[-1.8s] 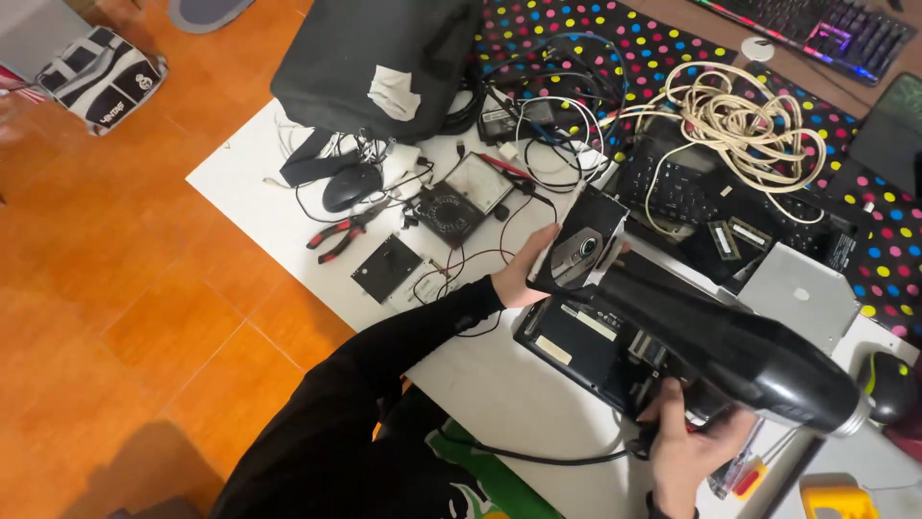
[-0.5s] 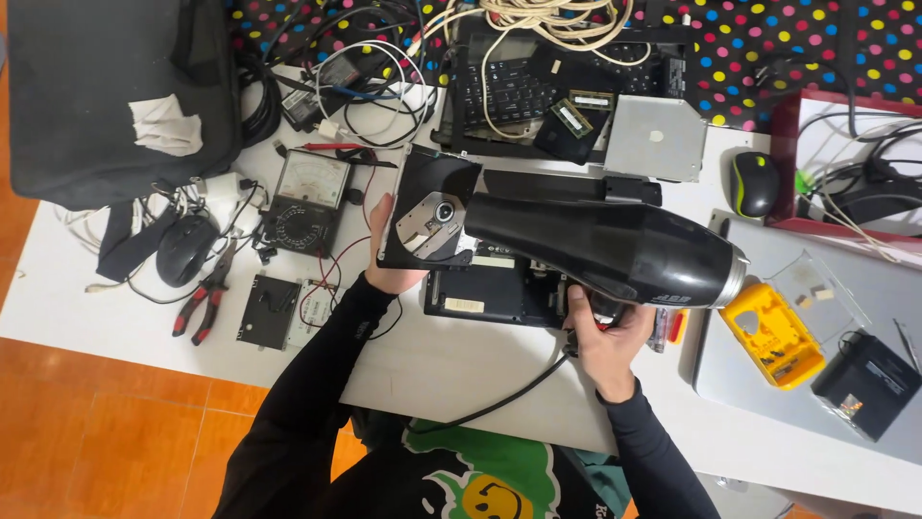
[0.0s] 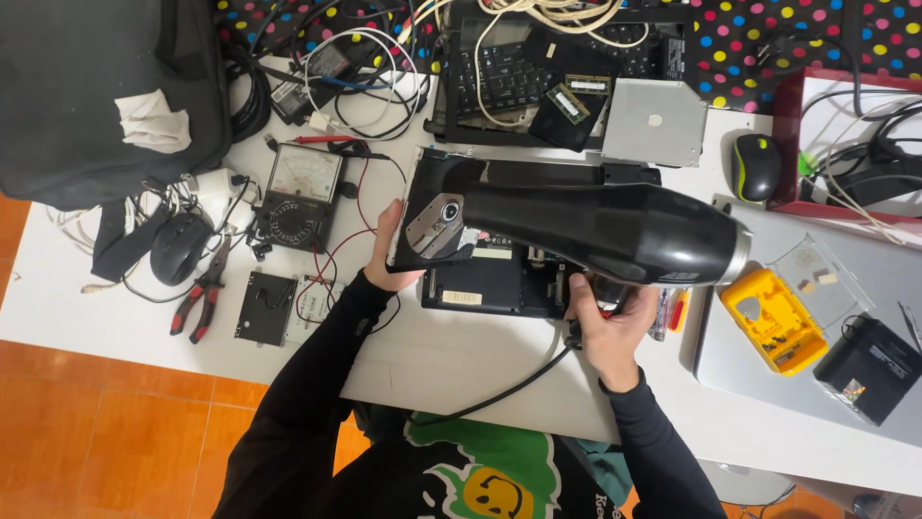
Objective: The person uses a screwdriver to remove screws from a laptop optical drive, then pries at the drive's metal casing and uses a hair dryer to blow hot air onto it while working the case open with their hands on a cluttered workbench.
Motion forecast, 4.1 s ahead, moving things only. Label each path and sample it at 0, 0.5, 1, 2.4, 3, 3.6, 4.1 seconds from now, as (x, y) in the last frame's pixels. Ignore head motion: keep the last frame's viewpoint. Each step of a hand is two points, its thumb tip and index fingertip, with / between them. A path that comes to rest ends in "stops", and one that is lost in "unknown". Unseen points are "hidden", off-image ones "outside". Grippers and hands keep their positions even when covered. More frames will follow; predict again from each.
black hair dryer: (619, 234) (622, 249) (621, 234) (582, 246) (593, 248) (603, 234) (607, 230)
opened optical drive with exposed spindle: (436, 213) (445, 227) (414, 201) (397, 190) (419, 210) stops
left hand: (394, 200)/(455, 200) (415, 218)/(458, 218) (354, 191)/(439, 180) (338, 199)/(425, 147) (374, 220)/(454, 177) (366, 218)/(423, 204) (368, 219)/(425, 209)
right hand: (576, 280)/(607, 262) (575, 286)/(597, 271) (580, 277)/(613, 257) (556, 288)/(577, 273) (560, 290)/(581, 275) (568, 283)/(596, 264) (572, 281)/(604, 258)

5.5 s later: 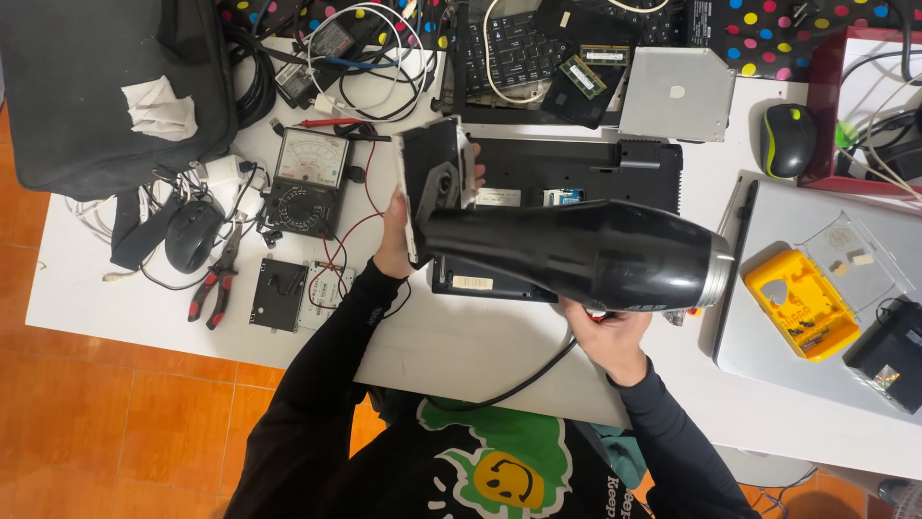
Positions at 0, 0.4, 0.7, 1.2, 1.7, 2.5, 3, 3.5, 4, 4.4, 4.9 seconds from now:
black hair dryer: (596, 254) (604, 232) (621, 219) (640, 224) (639, 243) (629, 226) (611, 239) (606, 243) (599, 236) (599, 234) (646, 233)
opened optical drive with exposed spindle: (434, 185) (405, 181) (408, 187) (441, 207) (454, 213) (438, 198) (434, 192) (422, 185) (387, 181) (393, 185) (443, 209)
left hand: (396, 194)/(460, 147) (343, 183)/(440, 137) (340, 183)/(434, 141) (390, 191)/(470, 195) (422, 204)/(465, 170) (388, 193)/(452, 190) (384, 191)/(450, 175) (372, 195)/(451, 147) (327, 195)/(414, 131) (322, 194)/(410, 130) (395, 200)/(442, 191)
right hand: (563, 289)/(572, 278) (569, 276)/(582, 262) (584, 266)/(613, 244) (597, 266)/(639, 245) (593, 273)/(605, 261) (594, 267)/(625, 249) (575, 276)/(590, 264) (571, 276)/(581, 266) (571, 275)/(580, 267) (575, 272)/(580, 264) (601, 266)/(623, 254)

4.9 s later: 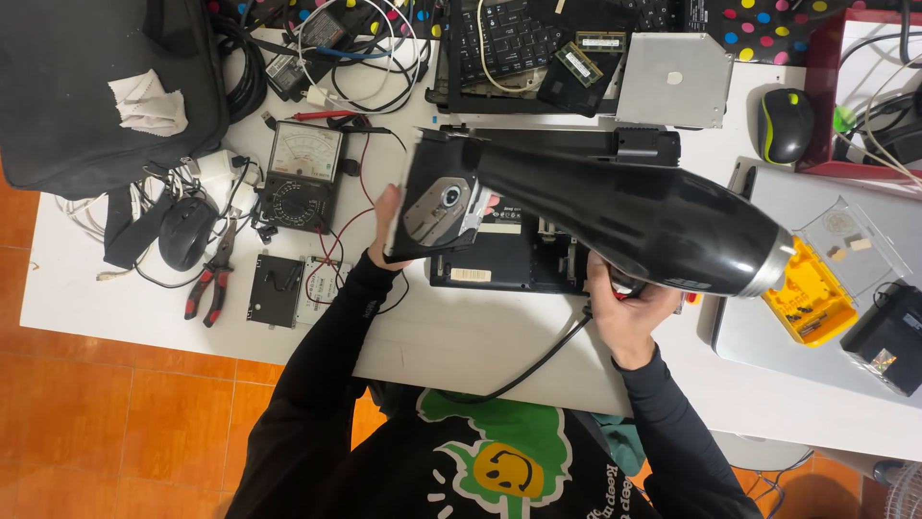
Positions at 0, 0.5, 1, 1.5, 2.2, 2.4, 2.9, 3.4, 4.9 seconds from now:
black hair dryer: (645, 221) (620, 263) (617, 244) (608, 214) (487, 28) (398, 11) (384, 44) stops
opened optical drive with exposed spindle: (439, 198) (451, 206) (433, 195) (390, 177) (337, 146) (334, 158) (354, 152) (523, 186) (543, 227)
left hand: (390, 189)/(438, 179) (414, 210)/(460, 153) (376, 195)/(449, 180) (320, 189)/(403, 121) (386, 170)/(369, 151) (384, 171)/(359, 163) (282, 177)/(370, 116) (459, 191)/(511, 179) (515, 257)/(524, 233)
right hand: (600, 255)/(622, 242) (583, 285)/(599, 260) (581, 276)/(594, 259) (578, 264)/(590, 252) (470, 50)/(492, 28) (405, 62)/(432, 37) (459, 75)/(460, 39) (574, 223)/(551, 223) (574, 264)/(574, 233)

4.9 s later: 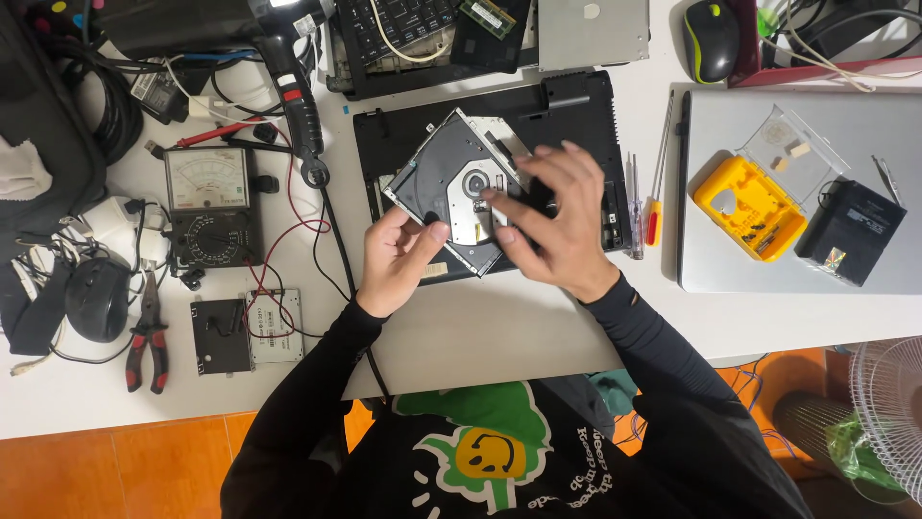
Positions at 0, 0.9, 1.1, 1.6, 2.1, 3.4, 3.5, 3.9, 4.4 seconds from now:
opened optical drive with exposed spindle: (461, 192) (458, 193) (461, 198) (468, 203) (466, 204) (471, 212) stops
left hand: (441, 229)/(446, 200) (437, 228)/(442, 201) (440, 231)/(446, 205) (444, 240)/(450, 220) stops
right hand: (499, 225)/(492, 193) (501, 223)/(495, 192) (485, 240)/(473, 203) (488, 242)/(474, 205) (490, 237)/(478, 200) (487, 240)/(477, 207) (503, 228)/(494, 194) (490, 236)/(480, 202) (498, 240)/(486, 209)

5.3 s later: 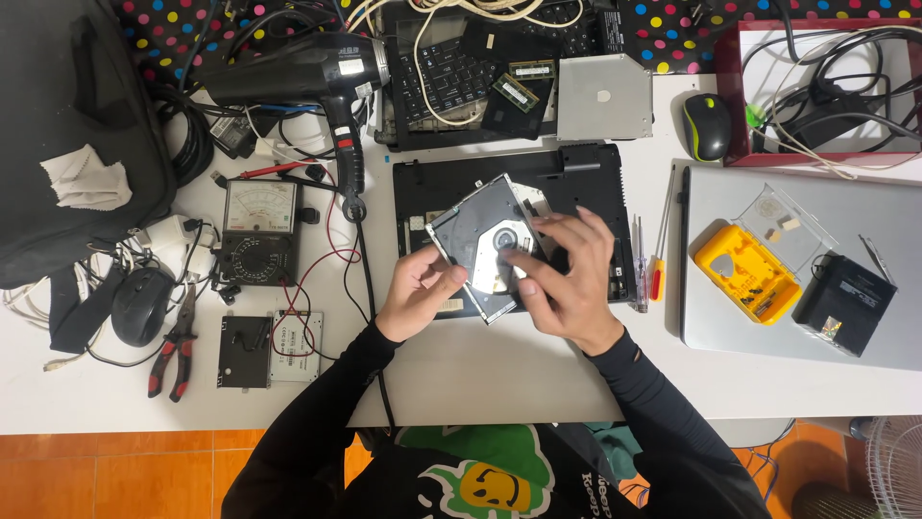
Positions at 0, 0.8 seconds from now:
left hand: (461, 272)/(472, 256) (450, 253)/(451, 252)
right hand: (522, 277)/(511, 253) (444, 460)/(408, 420)

